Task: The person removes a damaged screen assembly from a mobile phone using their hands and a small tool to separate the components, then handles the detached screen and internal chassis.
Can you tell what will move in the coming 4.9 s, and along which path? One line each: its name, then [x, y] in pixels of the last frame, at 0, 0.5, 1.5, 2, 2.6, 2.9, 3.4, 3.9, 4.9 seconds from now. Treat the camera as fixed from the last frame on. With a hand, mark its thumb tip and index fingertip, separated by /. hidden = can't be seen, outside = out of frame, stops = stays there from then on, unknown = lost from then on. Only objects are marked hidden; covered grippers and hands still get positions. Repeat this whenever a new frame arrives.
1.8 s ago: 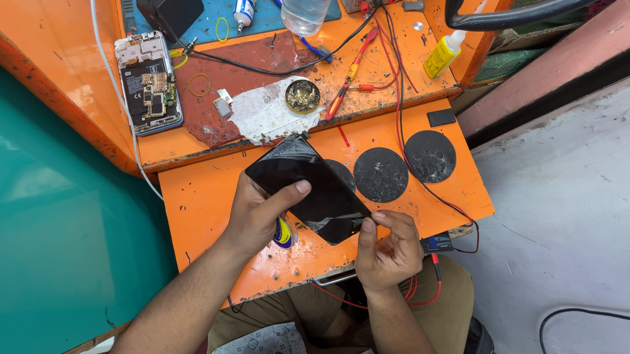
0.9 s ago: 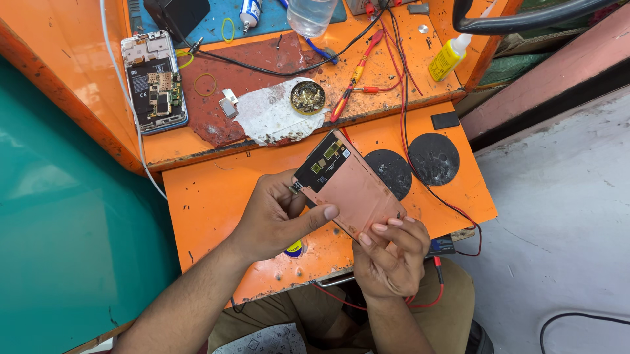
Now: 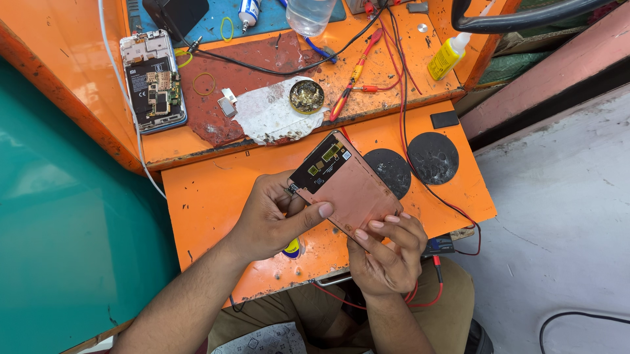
round blue and yellow pry tool: [289, 246] [290, 246] [290, 246] [290, 246] [288, 245] [288, 245] [289, 246] [292, 246] [286, 224]
left hand: [326, 210]/[332, 198] [327, 212]/[328, 202] [327, 209]/[331, 194] [326, 206]/[332, 192] [323, 203]/[330, 189] [323, 204]/[329, 192] [323, 207]/[330, 194] [327, 217]/[332, 188] [310, 185]/[304, 167]
right hand: [348, 230]/[356, 237] [349, 229]/[356, 236] [349, 229]/[356, 233] [349, 228]/[356, 233] [348, 228]/[352, 235] [348, 228]/[352, 235] [346, 229]/[353, 235] [351, 230]/[360, 236] [384, 213]/[396, 199]

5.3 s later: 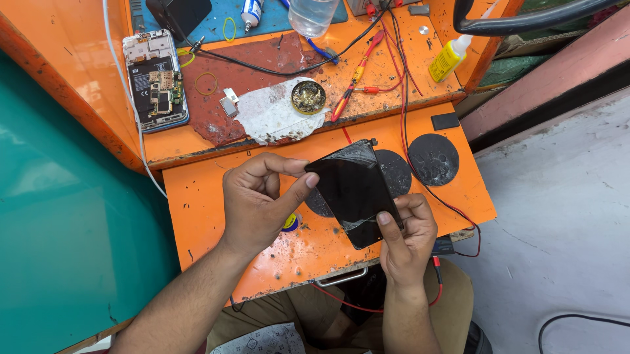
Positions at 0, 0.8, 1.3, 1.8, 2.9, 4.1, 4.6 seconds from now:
cracked phone screen assembly with copper backing: [354, 193] [368, 191] [395, 186] [352, 207] [342, 218] [355, 214] [365, 197]
round blue and yellow pry tool: [287, 221] hidden hidden [288, 237] hidden hidden hidden
left hand: [310, 182]/[304, 168] [336, 239]/[334, 237] [349, 244]/[346, 226] [320, 193]/[326, 184] [320, 203]/[321, 198] [330, 220]/[332, 224] [325, 206]/[326, 211]
right hand: [382, 214]/[394, 205] [389, 232]/[423, 209] [380, 230]/[396, 236] [343, 260]/[356, 258] [338, 253]/[350, 257] [349, 241]/[355, 250] [389, 211]/[427, 190]

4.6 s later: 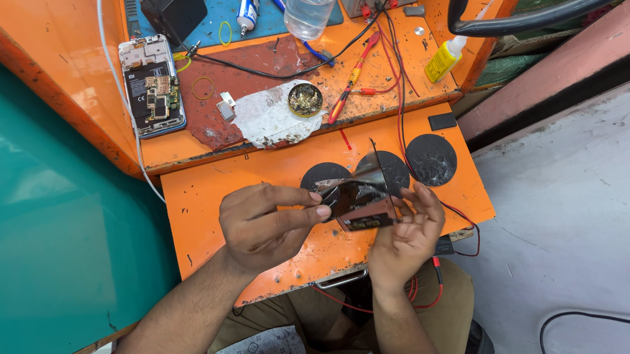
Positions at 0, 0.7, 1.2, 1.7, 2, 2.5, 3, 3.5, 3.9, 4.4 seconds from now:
cracked phone screen assembly with copper backing: [360, 197] [359, 204] [343, 193] [347, 185] [356, 189] [354, 192] [353, 192] [354, 189] [355, 189] [348, 187]
left hand: [320, 207]/[321, 212] [347, 239]/[350, 239] [353, 232]/[348, 216] [351, 228]/[356, 206] [349, 232]/[359, 215] [343, 233]/[352, 217] [345, 234]/[351, 222] [345, 227]/[347, 214] [343, 223]/[344, 213] [332, 212]/[334, 190]
right hand: [385, 210]/[421, 189] [393, 231]/[391, 197] [376, 229]/[378, 230] [366, 232]/[377, 216] [359, 236]/[370, 223] [353, 235]/[365, 226] [352, 234]/[365, 229] [355, 233]/[365, 223] [356, 231]/[368, 232] [371, 219]/[384, 219]

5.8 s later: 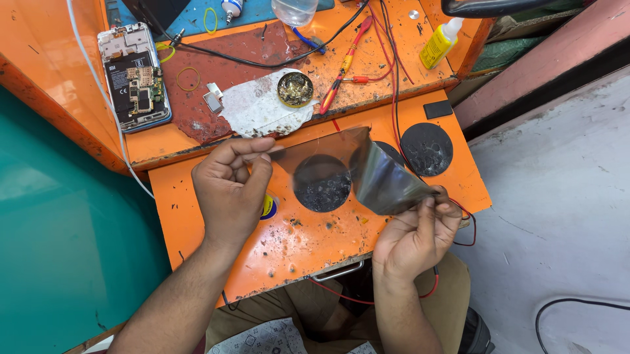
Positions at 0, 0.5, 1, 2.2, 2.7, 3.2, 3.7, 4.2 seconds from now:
cracked phone screen assembly with copper backing: [354, 175] [366, 191] [379, 211] [373, 199] [368, 188] [347, 197] [325, 191] [334, 196]
round blue and yellow pry tool: [266, 206] [256, 204] [253, 208] [256, 210] [261, 213] [267, 216] [261, 213] [265, 221]
left hand: [264, 155]/[268, 145] [256, 151]/[260, 140] [260, 159]/[266, 151] [260, 158]/[262, 146] [266, 161]/[268, 152] [277, 164]/[280, 155] [275, 164]/[278, 155] [276, 171]/[280, 153]
right hand: [429, 202]/[440, 208] [489, 216]/[507, 219] [495, 208]/[513, 207] [510, 217]/[528, 221] [460, 252]/[476, 251] [373, 301]/[388, 287] [381, 250]/[393, 235] [388, 216]/[399, 210]

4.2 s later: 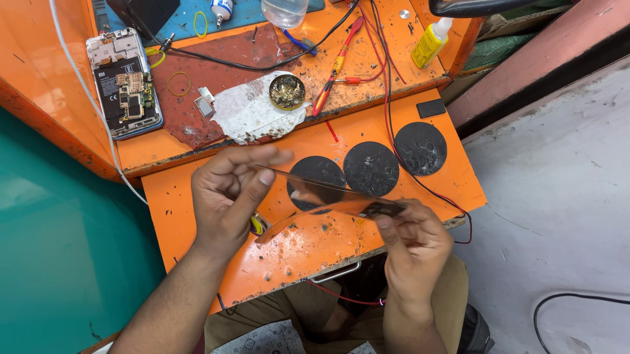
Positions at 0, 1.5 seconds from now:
cracked phone screen assembly with copper backing: [327, 199] [336, 172]
round blue and yellow pry tool: [258, 225] [271, 179]
left hand: [267, 175]/[271, 157] [315, 202]/[327, 186]
right hand: [381, 217]/[392, 210] [369, 217]/[379, 186]

